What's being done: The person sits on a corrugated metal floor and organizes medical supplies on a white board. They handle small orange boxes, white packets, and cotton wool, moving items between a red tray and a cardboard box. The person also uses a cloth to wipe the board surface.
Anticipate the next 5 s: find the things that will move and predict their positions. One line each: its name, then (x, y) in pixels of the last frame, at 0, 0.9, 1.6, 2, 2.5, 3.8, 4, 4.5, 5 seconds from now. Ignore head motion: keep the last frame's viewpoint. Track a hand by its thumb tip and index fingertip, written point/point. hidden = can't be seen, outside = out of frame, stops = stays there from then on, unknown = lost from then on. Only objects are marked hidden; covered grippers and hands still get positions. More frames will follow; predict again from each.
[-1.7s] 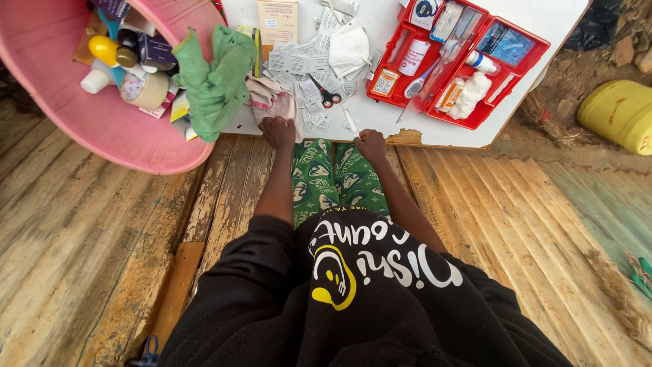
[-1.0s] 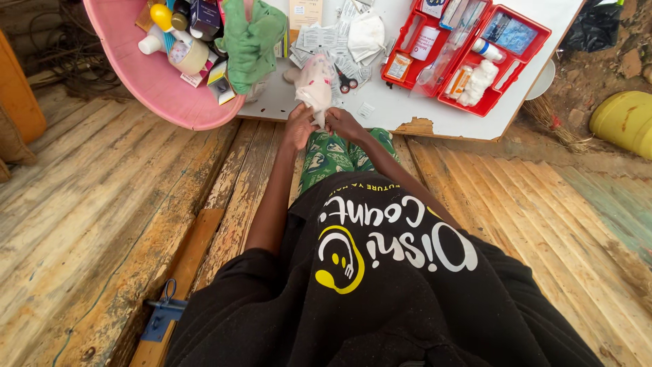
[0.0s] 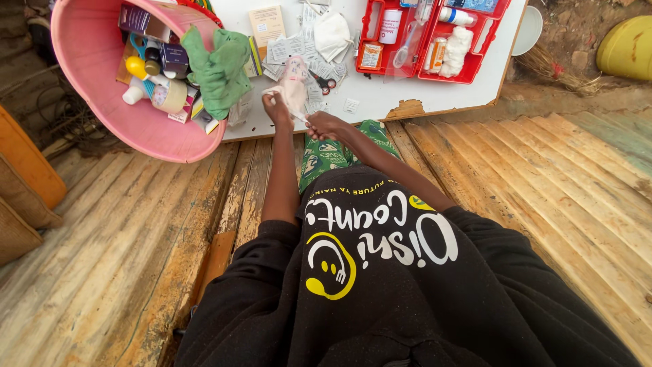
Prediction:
pale pink printed cloth: (291, 89) (275, 69) (275, 69) (275, 69) (275, 69) (271, 59) (277, 66) (280, 71) (307, 116)
small white tube: (303, 119) hidden hidden (405, 32) (406, 25) (409, 18) stops
clear plastic first aid kit divider flap: (412, 33) (432, 31) (442, 19) (443, 13) stops
left hand: (274, 85)/(274, 90) (351, 58)/(343, 41) (372, 63)/(371, 52) (394, 58)/(393, 39) (386, 55)/(391, 35) (287, 75)/(264, 77) (280, 66)/(251, 87) (271, 75)/(263, 79) (328, 134)/(331, 131)
right hand: (306, 115)/(308, 128) (404, 60)/(405, 65) (429, 57)/(430, 61) (402, 44)/(399, 51) (402, 42)/(408, 27) (367, 67)/(377, 46) (349, 89)/(356, 68) (336, 93)/(341, 73) (316, 109)/(311, 106)

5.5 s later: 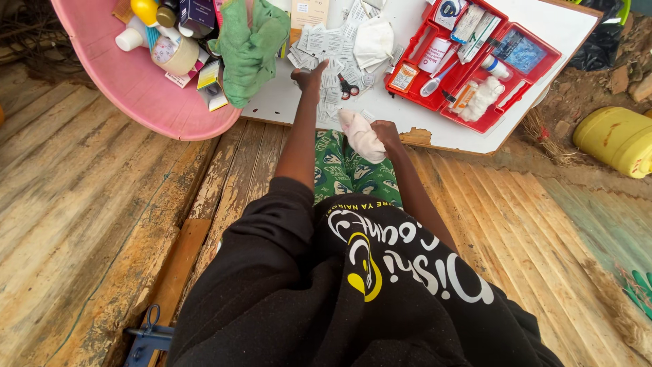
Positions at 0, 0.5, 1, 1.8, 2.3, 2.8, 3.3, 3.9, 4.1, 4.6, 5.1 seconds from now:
pale pink printed cloth: (362, 136) (361, 102) (356, 107) stops
yellow-green cardboard box: (288, 15) (288, 15) (284, 21) (301, 69) (350, 103) (352, 82) (303, 85) (290, 83) (293, 83) (308, 88) (330, 94)
bunch of white packets: (323, 43) (323, 43) (323, 43) (323, 43) (323, 43) (323, 43) (323, 43) (322, 37) (324, 42) (352, 64) (370, 115)
left hand: (329, 54)/(296, 61) (328, 36)/(297, 65) (286, 15)/(281, 58) (312, 71)/(280, 87) (348, 131)/(327, 81) (343, 100)/(331, 79) (299, 89)/(298, 88) (293, 90)/(292, 88) (294, 88)/(292, 85) (313, 89)/(313, 88) (330, 86)/(326, 73)
right hand: (372, 125)/(369, 129) (367, 115)/(383, 90) (360, 118)/(376, 102) (363, 118)/(379, 103) (355, 100)/(351, 91) (347, 96)/(361, 83) (334, 58)/(352, 22) (333, 47)/(336, 34) (337, 54)/(341, 43) (362, 74)/(364, 66) (368, 119)/(368, 96)

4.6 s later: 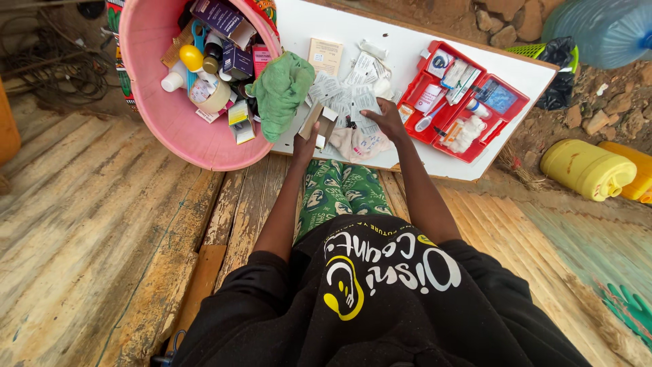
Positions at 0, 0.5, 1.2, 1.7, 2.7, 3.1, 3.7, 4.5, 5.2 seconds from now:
yellow-green cardboard box: (318, 124) (336, 116) (363, 129) (366, 162) (350, 130) (346, 113) (367, 112) (367, 113) (368, 119)
bunch of white packets: (356, 104) (373, 144) (410, 162) (404, 176) (400, 159) (405, 154) (365, 168) (417, 153) (399, 151)
left hand: (317, 125)/(316, 123) (339, 123)/(333, 111) (365, 136)/(359, 120) (376, 171)/(368, 156) (343, 134)/(325, 104) (341, 127)/(325, 106) (337, 113)/(362, 90) (368, 134)/(349, 90) (368, 136)/(352, 102)
right hand: (362, 112)/(363, 105) (372, 152)/(371, 132) (412, 158)/(402, 144) (400, 176)/(397, 165) (405, 151)/(400, 143) (407, 153)/(406, 136) (368, 168)/(361, 158) (418, 151)/(417, 134) (400, 158)/(417, 138)

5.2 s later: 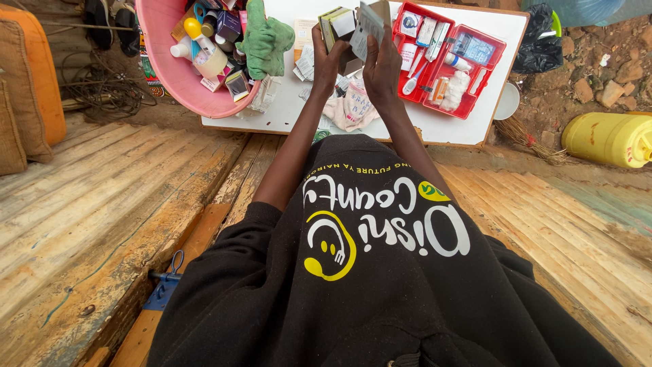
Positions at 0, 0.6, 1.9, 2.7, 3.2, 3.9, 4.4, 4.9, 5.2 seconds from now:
yellow-green cardboard box: (344, 33) (346, 38) (332, 48) (308, 10) outside outside outside (319, 4) (329, 31)
bunch of white packets: (367, 31) (352, 42) (342, 43) hidden hidden hidden hidden hidden hidden
bunch of white packets: hidden hidden hidden hidden hidden (333, 55) (334, 56) (347, 47) (369, 39)
left hand: (345, 44)/(329, 24) (331, 30)/(332, 24) (329, 36)/(319, 31) (291, 3)/(278, 4) outside outside outside outside (305, 15)/(317, 16)
right hand: (371, 41)/(382, 20) (351, 50)/(361, 60) (334, 59)/(363, 26) (347, 72)/(352, 63) (307, 59)/(332, 41) (319, 55)/(328, 59) (316, 53)/(325, 57) (331, 50)/(334, 44) (358, 46)/(364, 37)

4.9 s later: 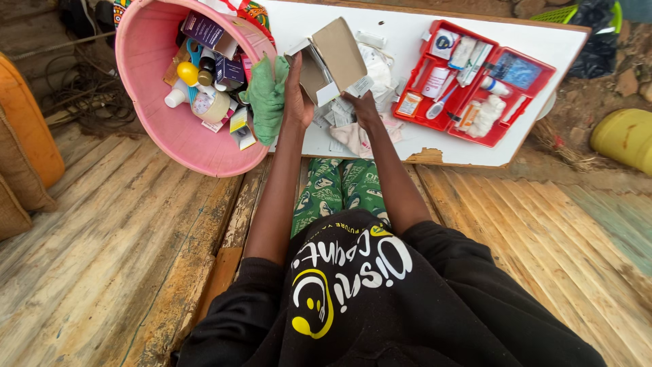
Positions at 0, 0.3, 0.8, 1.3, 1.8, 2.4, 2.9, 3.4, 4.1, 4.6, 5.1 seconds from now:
yellow-green cardboard box: (328, 62) (339, 95) (369, 116) (362, 120) (354, 114) (361, 108) (365, 123) (367, 122) (356, 111) (360, 117) (366, 110)
bunch of white packets: (359, 87) (384, 88) (399, 94) (417, 100) (393, 113) (353, 126) (357, 127) (362, 128) (346, 131) (344, 150) hidden
left hand: (295, 58)/(304, 46) (311, 84)/(325, 74) (345, 106)/(356, 95) (333, 114)/(349, 98) (341, 113)/(345, 96) (337, 115)/(344, 97) (365, 127)/(359, 115) (347, 121)/(351, 110) (325, 118)/(339, 106) (345, 114)/(351, 105) (351, 109)/(352, 99)
right hand: (340, 92)/(343, 80) (371, 100)/(378, 82) (370, 115)/(378, 100) (410, 102)/(408, 91) (398, 114)/(422, 96) (349, 136)/(360, 121) (348, 138)/(360, 118) (357, 137)/(366, 122) (355, 143)/(355, 130) (347, 161)/(345, 143) (411, 124)/(433, 106)

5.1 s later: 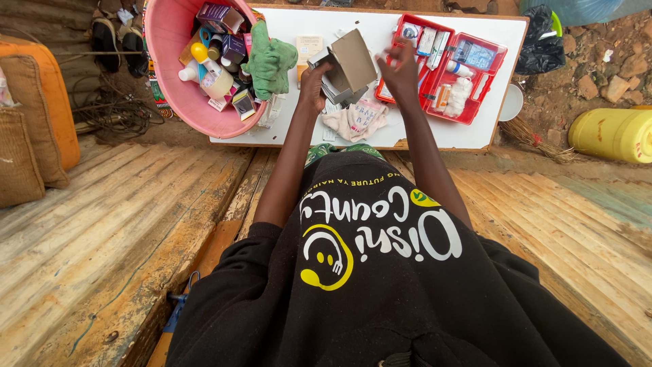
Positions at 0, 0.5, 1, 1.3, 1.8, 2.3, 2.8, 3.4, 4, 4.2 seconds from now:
yellow-green cardboard box: (342, 68) (338, 72) (342, 74) (344, 56) (337, 62) (346, 57) (353, 47) (358, 60) (347, 59) (346, 57)
bunch of white packets: hidden (364, 96) (372, 37) (346, 62) (381, 38) (358, 37) (347, 57) (348, 69) (341, 85) (339, 88)
left hand: (329, 66)/(330, 60) (321, 61)/(324, 60) (337, 58)/(327, 60) (337, 57)/(330, 53) (324, 62)/(334, 51) (341, 52)/(338, 40) (338, 49)/(330, 40) (334, 48)/(339, 52) (337, 65)/(328, 50) (337, 63)/(326, 47)
right hand: (378, 56)/(394, 39) (365, 83)/(364, 83) (372, 44)/(373, 42) (357, 64)/(360, 56) (382, 51)/(379, 41) (361, 55)/(366, 46) (357, 72)/(359, 62) (356, 84)/(360, 88) (349, 94)/(350, 80) (349, 90)/(347, 78)

